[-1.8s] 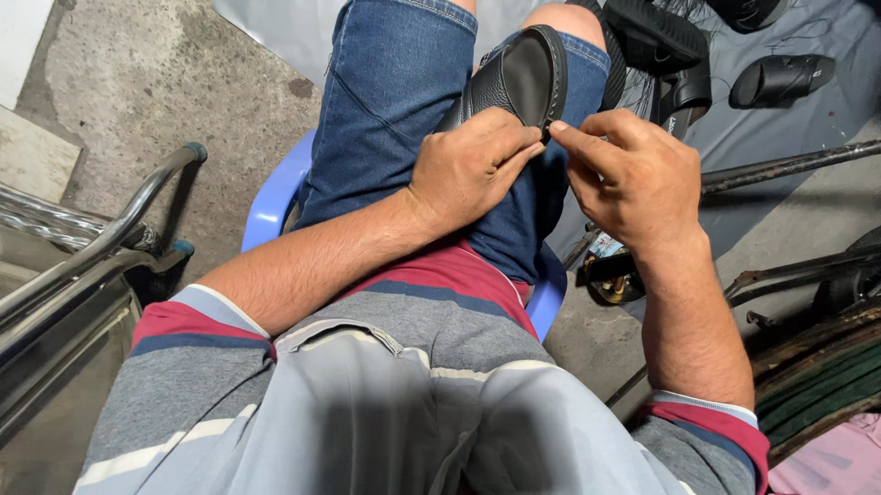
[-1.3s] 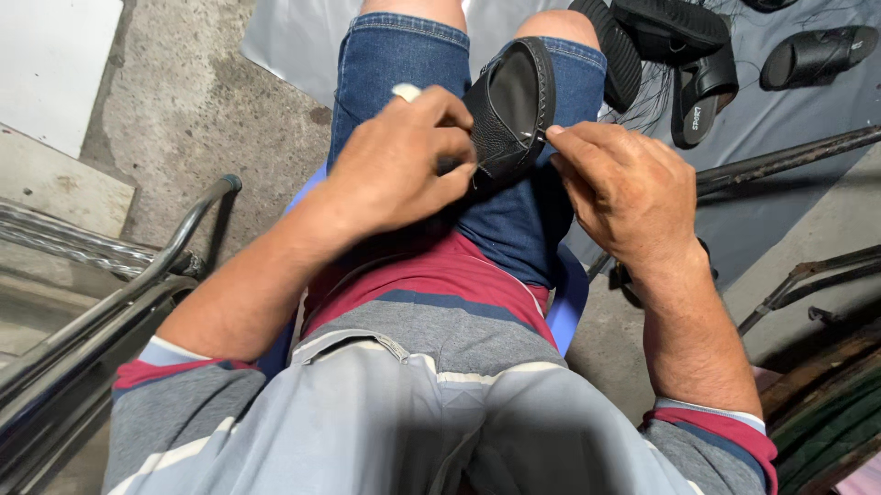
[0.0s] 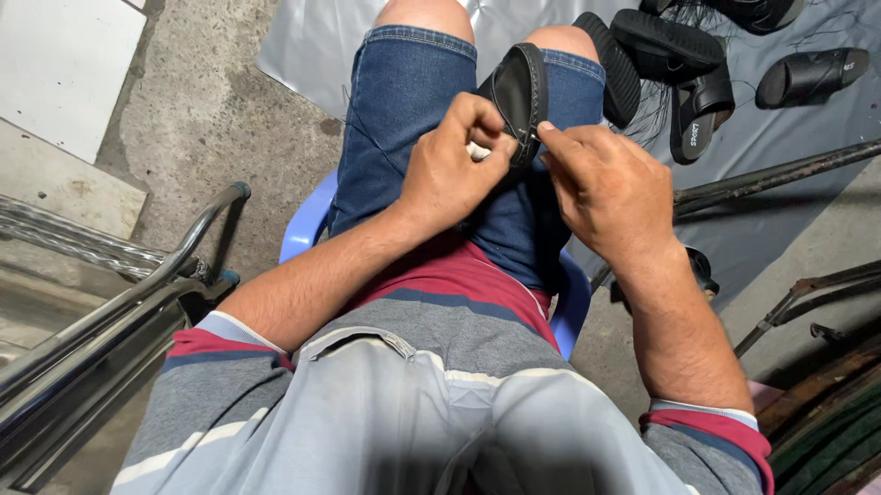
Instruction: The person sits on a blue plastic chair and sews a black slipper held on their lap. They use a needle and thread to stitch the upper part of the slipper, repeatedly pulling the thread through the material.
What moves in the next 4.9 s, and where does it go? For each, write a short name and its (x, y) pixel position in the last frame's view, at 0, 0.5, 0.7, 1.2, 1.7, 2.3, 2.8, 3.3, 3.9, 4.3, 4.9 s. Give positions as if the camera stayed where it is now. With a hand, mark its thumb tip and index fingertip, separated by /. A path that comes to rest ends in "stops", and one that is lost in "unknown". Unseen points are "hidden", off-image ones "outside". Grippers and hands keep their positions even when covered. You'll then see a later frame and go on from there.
black slipper: (512, 103) (520, 104) (518, 119) (508, 114) (511, 115) (502, 128) (524, 121) (510, 115) (490, 133) (511, 111) (509, 102)
brass-handled stitching awl: (534, 136) (546, 147) (587, 163) (599, 166) (628, 151) (575, 162) (589, 153) (589, 156) (605, 152) (536, 140) (538, 135)
black thread: hidden hidden (559, 153) (545, 150) (542, 149) (539, 147) (523, 141) (520, 128) hidden hidden (369, 129)
left hand: (508, 144)/(493, 133) (515, 152)/(537, 116) (512, 144)/(529, 111) (505, 175)/(508, 138) (499, 156)/(504, 142) (472, 185)/(478, 181) (504, 187)/(520, 181) (504, 140)/(525, 123) (201, 38)/outside (518, 162)/(513, 135) (520, 152)/(524, 142)
right hand: (549, 157)/(542, 128) (598, 186)/(574, 142) (617, 190)/(606, 137) (563, 158)/(559, 154) (595, 138)/(597, 135) (547, 150)/(553, 141) (560, 138)/(557, 134) (558, 135)/(554, 132) (608, 158)/(591, 121) (581, 161)/(544, 134) (581, 157)/(549, 129)

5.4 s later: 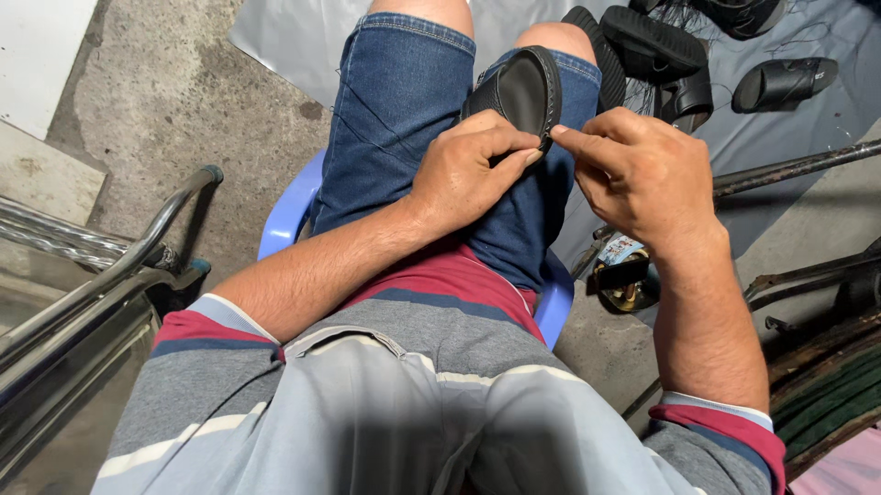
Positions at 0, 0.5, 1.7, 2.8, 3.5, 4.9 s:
black slipper: (515, 99) (513, 99) (522, 119) (519, 122) (519, 110) (521, 114)
brass-handled stitching awl: (548, 138) (543, 137) (594, 159) (609, 158) (541, 176) (591, 169)
black thread: (365, 117) (365, 117) (570, 150) (551, 147) (492, 141) (546, 135)
left hand: (534, 152)/(539, 143) (529, 158)/(536, 145) (525, 139)/(563, 112) (496, 173)/(511, 127) (488, 171)/(496, 116) (520, 166)/(517, 121)
right hand: (579, 154)/(556, 131) (563, 149)/(553, 133) (613, 181)/(613, 134) (563, 158)/(564, 152) (521, 165)/(512, 151) (570, 144)/(558, 135)

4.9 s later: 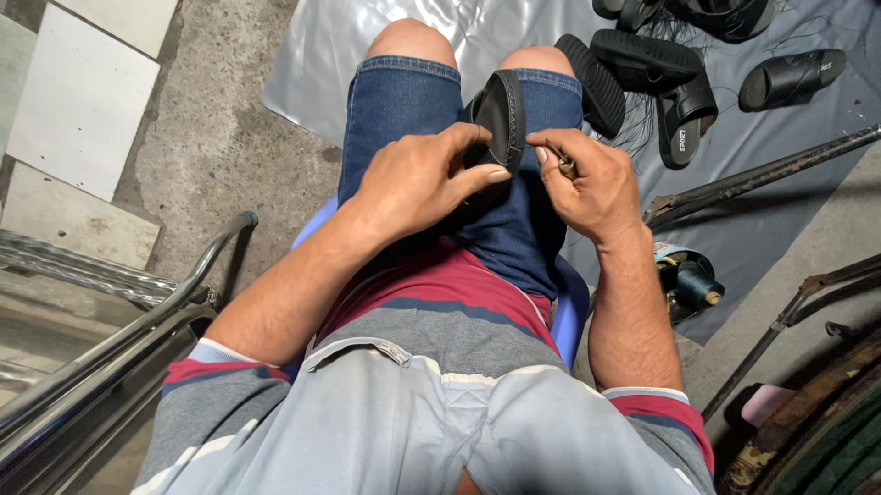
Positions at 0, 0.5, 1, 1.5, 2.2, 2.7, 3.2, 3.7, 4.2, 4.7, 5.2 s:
black slipper: (494, 124) (490, 136) (468, 143) (493, 116) (493, 114) (496, 107) (495, 104) (504, 111) (505, 98) (497, 114) (490, 131)
brass-handled stitching awl: (566, 165) (583, 161) (581, 138) (515, 145) (523, 142) (533, 138) (529, 134) (520, 138) (522, 144) (577, 151) (599, 139)
black thread: (523, 142) (477, 126) hidden hidden (369, 146) (369, 146) (434, 148) (501, 151) (515, 149) (528, 147) (536, 150)
left hand: (495, 167)/(491, 129) (483, 159)/(495, 126) (246, 96)/(239, 104) (501, 167)/(495, 142) (510, 156)/(511, 149) (518, 151)/(525, 143) (516, 150)/(522, 142) (489, 174)/(485, 171) (512, 153)/(538, 126) (503, 164)/(524, 112) (473, 176)/(488, 119)
right hand: (543, 145)/(531, 139) (550, 161)/(552, 163) (598, 146)/(577, 122) (557, 162)/(520, 137) (555, 163)/(533, 133) (561, 149)/(542, 138) (549, 146)/(537, 138) (543, 156)/(528, 145) (551, 176)/(529, 144) (540, 148)/(540, 137) (562, 135)/(557, 131)

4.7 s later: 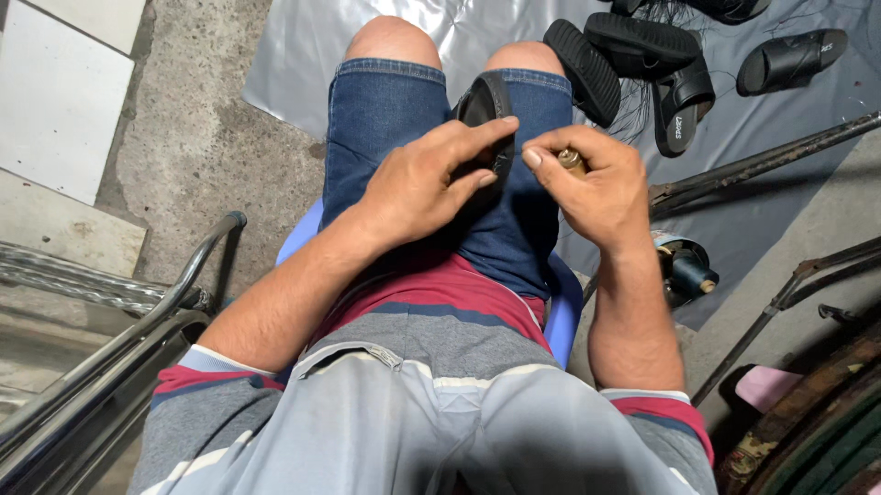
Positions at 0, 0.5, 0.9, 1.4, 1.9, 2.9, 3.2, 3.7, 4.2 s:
black slipper: (485, 124) (478, 140) (477, 142) (480, 141) (478, 139) (471, 148) (474, 133) (482, 137) (486, 170)
brass-handled stitching awl: (569, 159) (592, 148) (598, 149) (570, 153) (552, 162) (571, 164) (567, 157) (569, 160) (551, 239)
black thread: (519, 151) (527, 155) (526, 158) (517, 156) (494, 166) (516, 158) (468, 163) (482, 142) hidden
left hand: (492, 175)/(513, 121) (461, 188)/(475, 128) (467, 196)/(476, 138) (468, 192)/(476, 136) (461, 194)/(469, 129) (438, 197)/(453, 194) (459, 240)/(477, 196) (486, 158)/(500, 137) (492, 245)/(501, 178)
right hand: (531, 156)/(531, 145) (553, 145)/(548, 138) (553, 136)/(549, 133) (537, 147)/(535, 153) (521, 168)/(508, 160) (533, 153)/(527, 146) (528, 151)/(526, 140) (531, 156)/(531, 144) (521, 224)/(520, 214)

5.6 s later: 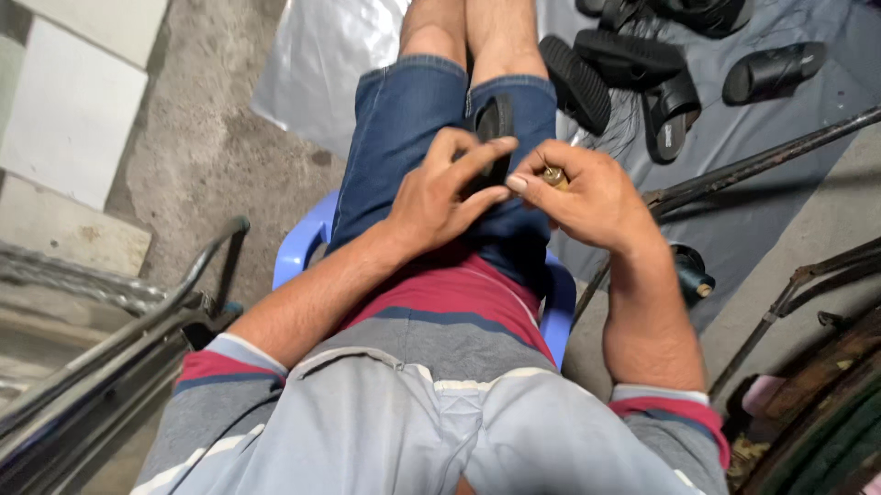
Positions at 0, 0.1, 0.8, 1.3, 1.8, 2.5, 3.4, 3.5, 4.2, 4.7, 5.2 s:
black slipper: (489, 138) (491, 131) (475, 153) (501, 165) (497, 156) (519, 132) (523, 123) (523, 123) (525, 119) (516, 126) (517, 112)
brass-handled stitching awl: (553, 177) (542, 170) (576, 134) (577, 139) (580, 138) (538, 161) (559, 150) (559, 149) (554, 147) (534, 154) (555, 166)
black thread: hidden hidden (396, 93) hidden hidden (392, 145) (392, 145) (392, 145) (392, 145) (511, 178) (522, 177)
left hand: (500, 189)/(504, 146) (493, 175)/(502, 168) (377, 123)/(361, 83) (458, 205)/(465, 205) (240, 89)/(237, 66) (524, 173)/(537, 128) (549, 169)/(560, 119) (549, 168)/(559, 119) (545, 166)/(552, 114) (515, 166)/(519, 160) (519, 156)/(525, 155)
right hand: (518, 182)/(518, 180) (510, 174)/(508, 166) (545, 130)/(544, 106) (546, 138)/(550, 116) (553, 139)/(554, 108) (567, 180)/(549, 156) (585, 164)/(566, 143) (584, 162)/(565, 143) (570, 153)/(561, 141) (551, 169)/(542, 159) (546, 174)/(536, 161)

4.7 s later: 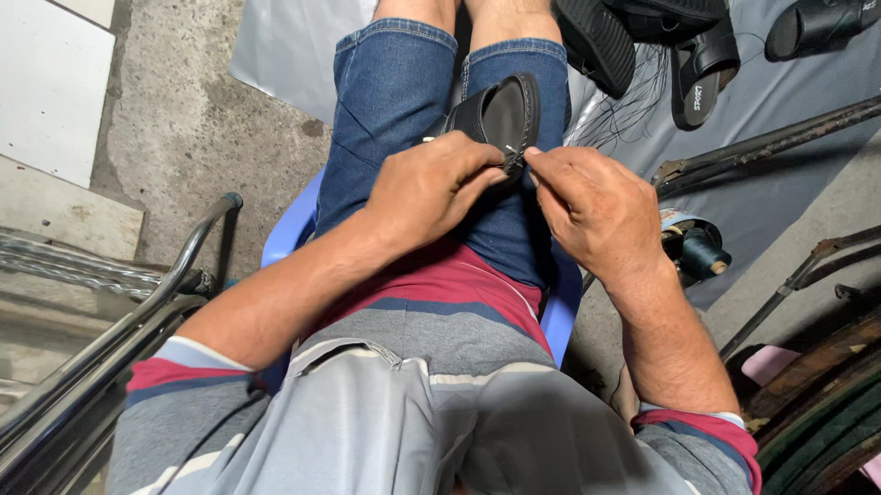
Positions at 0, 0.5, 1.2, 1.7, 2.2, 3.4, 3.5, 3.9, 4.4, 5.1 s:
black slipper: (496, 121) (490, 114) (491, 128) (492, 118) (490, 136) (474, 158) (470, 145) (465, 143) (472, 156) (486, 133)
brass-handled stitching awl: (519, 154) (545, 168) (581, 187) (566, 170) (552, 178) (720, 184) (593, 180) (562, 173) (561, 169) (576, 176)
black thread: (507, 159) (519, 159) (539, 158) hidden hidden hidden hidden (515, 146) (451, 163) (516, 158)
left hand: (496, 171)/(501, 162) (494, 170)/(504, 165) (484, 147)/(530, 120) (490, 166)/(511, 102) (455, 180)/(471, 123) (425, 176)/(438, 159) (435, 182)/(448, 172) (438, 192)/(449, 191) (405, 202)/(437, 215) (483, 156)/(496, 128)
right hand: (541, 170)/(528, 161) (535, 176)/(522, 163) (578, 192)/(571, 146) (531, 157)/(528, 156) (507, 171)/(503, 167) (707, 139)/(718, 108) (569, 157)/(583, 117) (526, 155)/(521, 152) (531, 155)/(524, 149) (537, 169)/(533, 170)

